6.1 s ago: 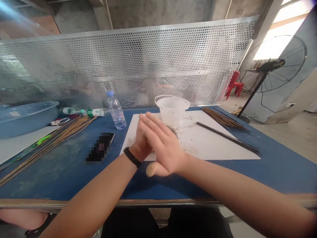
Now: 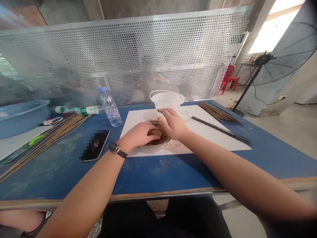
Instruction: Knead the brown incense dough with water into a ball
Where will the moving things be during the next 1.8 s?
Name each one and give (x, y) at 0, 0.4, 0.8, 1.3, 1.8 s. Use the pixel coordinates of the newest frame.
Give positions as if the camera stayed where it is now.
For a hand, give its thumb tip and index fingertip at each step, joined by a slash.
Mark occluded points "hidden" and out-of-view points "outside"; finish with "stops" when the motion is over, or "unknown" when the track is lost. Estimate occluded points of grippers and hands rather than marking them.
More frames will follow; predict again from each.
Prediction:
brown incense dough ball: (155, 132) (154, 133) (145, 127) (144, 123) (145, 123)
left hand: (159, 135)/(161, 133) (157, 135)/(160, 136) (154, 127)/(154, 125) (142, 111)/(147, 116) (147, 113)/(149, 116)
right hand: (159, 119)/(157, 111) (157, 120)/(156, 123) (160, 121)/(157, 120) (156, 137)/(156, 135) (159, 135)/(155, 136)

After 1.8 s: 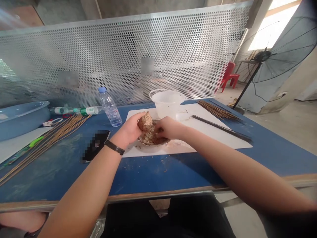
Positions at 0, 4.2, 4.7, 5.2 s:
brown incense dough ball: (145, 123) (147, 123) (153, 121) (147, 123)
right hand: (160, 135)/(156, 135) (144, 117)/(144, 114) (160, 102)/(152, 103) (140, 122)/(149, 105)

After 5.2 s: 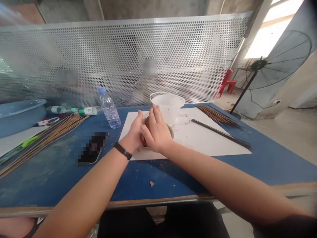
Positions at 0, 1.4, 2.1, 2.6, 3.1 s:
left hand: (143, 106)/(160, 111) (146, 107)/(161, 110) (136, 103)/(157, 111) unknown
right hand: (140, 125)/(149, 108) (147, 113)/(145, 104) (132, 135)/(145, 109) (154, 116)/(150, 105) (156, 108)/(151, 108)

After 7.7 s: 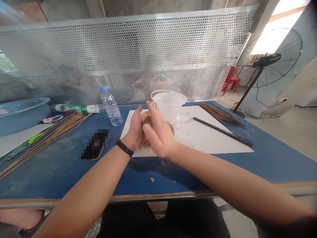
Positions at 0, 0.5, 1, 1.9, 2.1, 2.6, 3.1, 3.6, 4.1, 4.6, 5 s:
brown incense dough ball: (146, 121) (151, 122) (145, 123) (143, 121) (144, 122) (145, 122) (145, 119) (143, 118) (145, 120) (153, 121) (154, 134)
left hand: (144, 105)/(154, 111) (148, 106)/(152, 111) (142, 107)/(152, 109) (138, 109)/(142, 115) (139, 110)/(143, 117) (140, 110)/(144, 117) (138, 110)/(145, 115) (139, 108)/(148, 111) (142, 110)/(146, 113) (153, 114)/(155, 118) (156, 139)/(157, 131)
right hand: (142, 130)/(145, 105) (154, 112)/(155, 99) (140, 125)/(142, 105) (154, 142)/(154, 139) (157, 142)/(159, 140) (159, 135)/(156, 136) (154, 119)/(146, 119) (148, 120)/(149, 125) (158, 121)/(155, 122) (161, 123)/(159, 123) (165, 132)/(164, 131)

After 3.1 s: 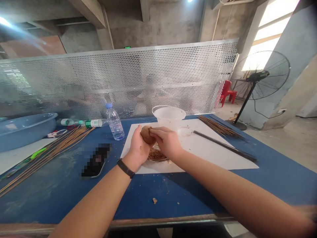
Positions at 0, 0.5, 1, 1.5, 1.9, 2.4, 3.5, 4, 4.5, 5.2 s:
brown incense dough ball: (147, 134) (145, 133) (147, 135) (154, 136) (156, 149) (156, 146) (154, 144) (149, 144) (148, 142) (152, 147)
left hand: (140, 126)/(147, 130) (141, 123)/(150, 127) (144, 125)/(148, 128) (155, 129)/(157, 132) (158, 154)/(159, 145) (158, 149)/(157, 148) (158, 143)/(159, 135) (152, 133)/(156, 138) (152, 128)/(151, 138) (152, 159)/(153, 144)
right hand: (155, 134)/(148, 134) (150, 136)/(150, 140) (159, 135)/(157, 136) (162, 137)/(160, 137) (166, 146)/(165, 145) (164, 141)/(162, 140) (163, 137)/(163, 140) unknown

